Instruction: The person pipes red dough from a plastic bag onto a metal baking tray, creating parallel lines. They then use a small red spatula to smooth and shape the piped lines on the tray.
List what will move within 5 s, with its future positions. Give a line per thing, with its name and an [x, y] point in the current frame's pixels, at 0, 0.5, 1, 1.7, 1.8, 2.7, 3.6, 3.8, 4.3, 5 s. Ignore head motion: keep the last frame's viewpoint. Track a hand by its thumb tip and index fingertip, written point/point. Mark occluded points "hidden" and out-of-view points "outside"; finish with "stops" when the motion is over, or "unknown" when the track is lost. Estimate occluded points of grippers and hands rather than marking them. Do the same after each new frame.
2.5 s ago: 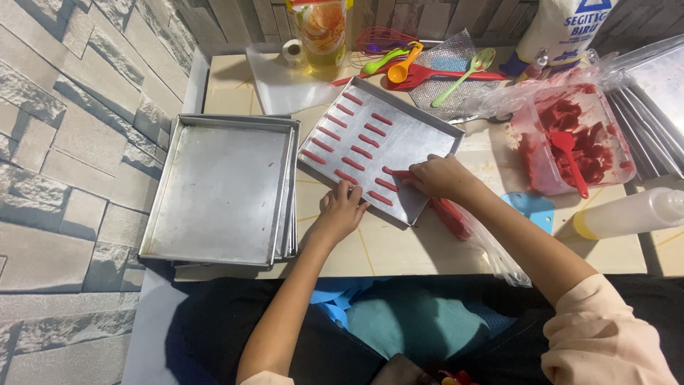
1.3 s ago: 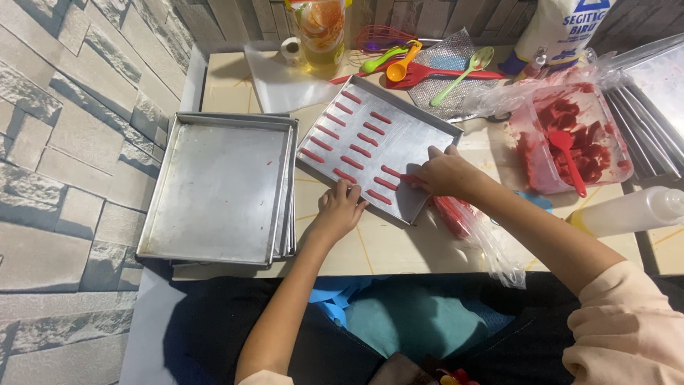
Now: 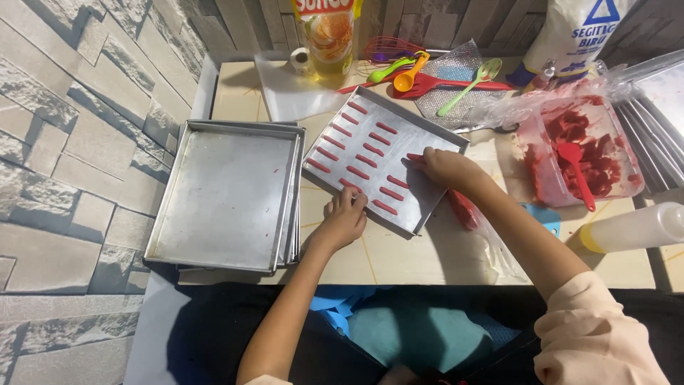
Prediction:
plastic piping bag of red dough: [463, 209] [464, 214] [465, 216] [464, 216] [464, 216] [464, 215] [465, 214] [466, 214] [465, 214] [475, 203]
left hand: [365, 215]/[364, 209] [373, 217]/[364, 209] [377, 218]/[365, 209] stops
right hand: [415, 166]/[432, 162] [409, 171]/[425, 170] [407, 172]/[424, 170] [406, 173]/[423, 171] [406, 172]/[423, 171] [408, 173]/[423, 173] [421, 178]/[429, 176] [422, 178]/[430, 177] [427, 182]/[434, 181] [464, 161]/[473, 149]

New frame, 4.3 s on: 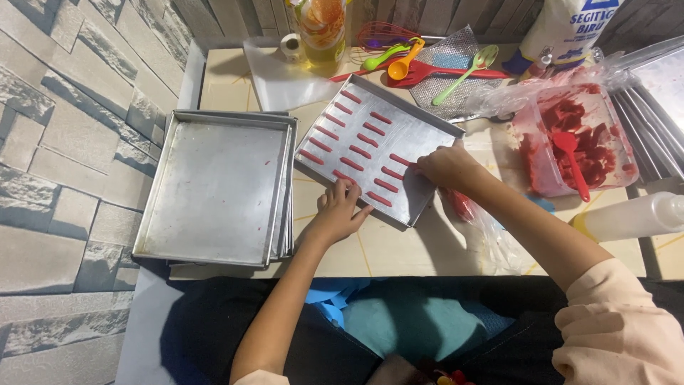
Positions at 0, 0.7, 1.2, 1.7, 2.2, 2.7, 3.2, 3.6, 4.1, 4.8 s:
plastic piping bag of red dough: [460, 204] [470, 193] [464, 184] [460, 193] [461, 198] stops
right hand: [421, 172]/[428, 172] [459, 151]/[468, 138] [427, 137]/[445, 144] [432, 153]/[434, 148] [424, 161]/[432, 158] [408, 156]/[426, 153] [408, 155]/[424, 156] [407, 155]/[423, 156] [409, 155]/[423, 157] [415, 159]/[425, 159]

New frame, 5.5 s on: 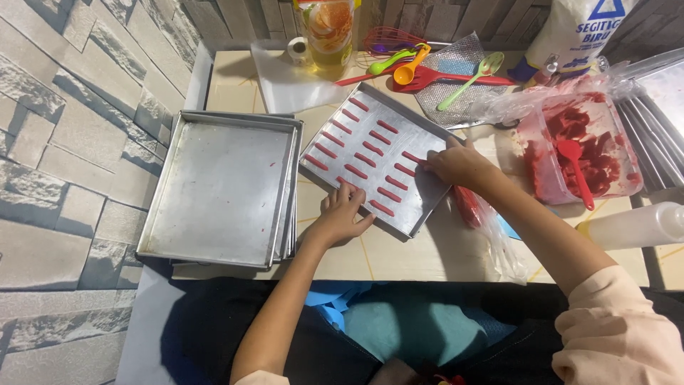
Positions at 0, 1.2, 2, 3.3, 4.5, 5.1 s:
right hand: [423, 171]/[430, 165] [432, 143]/[438, 142] [414, 146]/[430, 149] [416, 149]/[428, 152] [419, 152]/[434, 158] [424, 155]/[435, 159]

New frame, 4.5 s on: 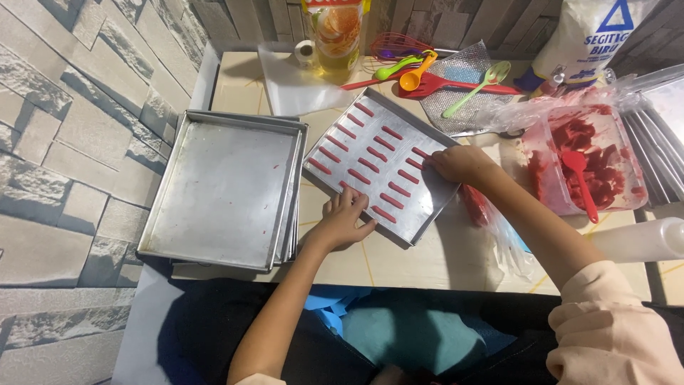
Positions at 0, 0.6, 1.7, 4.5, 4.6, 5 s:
plastic piping bag of red dough: [474, 205] [476, 204] [479, 204] [491, 203] stops
metal baking tray with red dough lines: [384, 166] [384, 166] [400, 174] stops
small red spatula: [580, 180] [580, 180] [580, 180] [536, 137] [528, 136] [537, 149]
left hand: [378, 224]/[364, 213] [378, 225]/[365, 213] [271, 257]/[270, 204] unknown
right hand: [423, 159]/[437, 166] [428, 162]/[439, 166] [458, 154]/[458, 148] [569, 184]/[567, 156] [564, 182]/[560, 158] [563, 185]/[534, 176]

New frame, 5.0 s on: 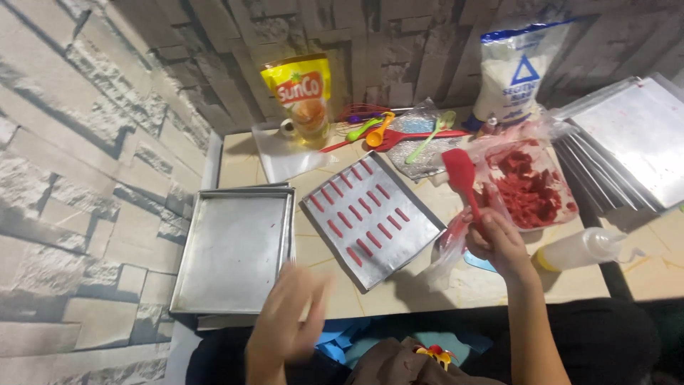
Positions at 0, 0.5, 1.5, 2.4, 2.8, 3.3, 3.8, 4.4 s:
small red spatula: [468, 189] [543, 221] [532, 239] [543, 230] [537, 233] [537, 247] [546, 242] [540, 247]
left hand: [322, 297]/[334, 292] [328, 250]/[327, 236] [331, 224]/[315, 212] stops
right hand: [486, 218]/[463, 213] [554, 232]/[549, 208] [537, 265]/[536, 236] [552, 262]/[551, 233] [538, 260]/[540, 233] [543, 269]/[546, 242] [550, 270]/[551, 242] [542, 274]/[548, 241]

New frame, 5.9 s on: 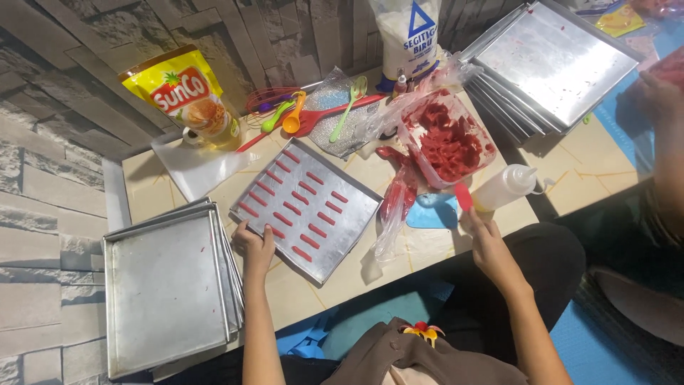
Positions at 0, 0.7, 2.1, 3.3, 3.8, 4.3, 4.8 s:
metal baking tray with red dough lines: [306, 212] [307, 213] [310, 211] [313, 205] [313, 207] [319, 200] [320, 200]
small red spatula: [467, 205] [459, 181] [475, 220] [420, 233] [282, 188] [261, 181] [261, 183]
left hand: [268, 230]/[249, 222] [269, 230]/[248, 223] [264, 233]/[247, 225] [256, 217]/[239, 207] [238, 195]/[238, 185] [239, 184]/[241, 180] [241, 183]/[243, 177]
right hand: [477, 236]/[470, 206] [464, 214]/[458, 187] [472, 232]/[476, 214] [417, 241]/[405, 227] [280, 198]/[277, 190] [261, 186]/[258, 180] [264, 189]/[260, 184]

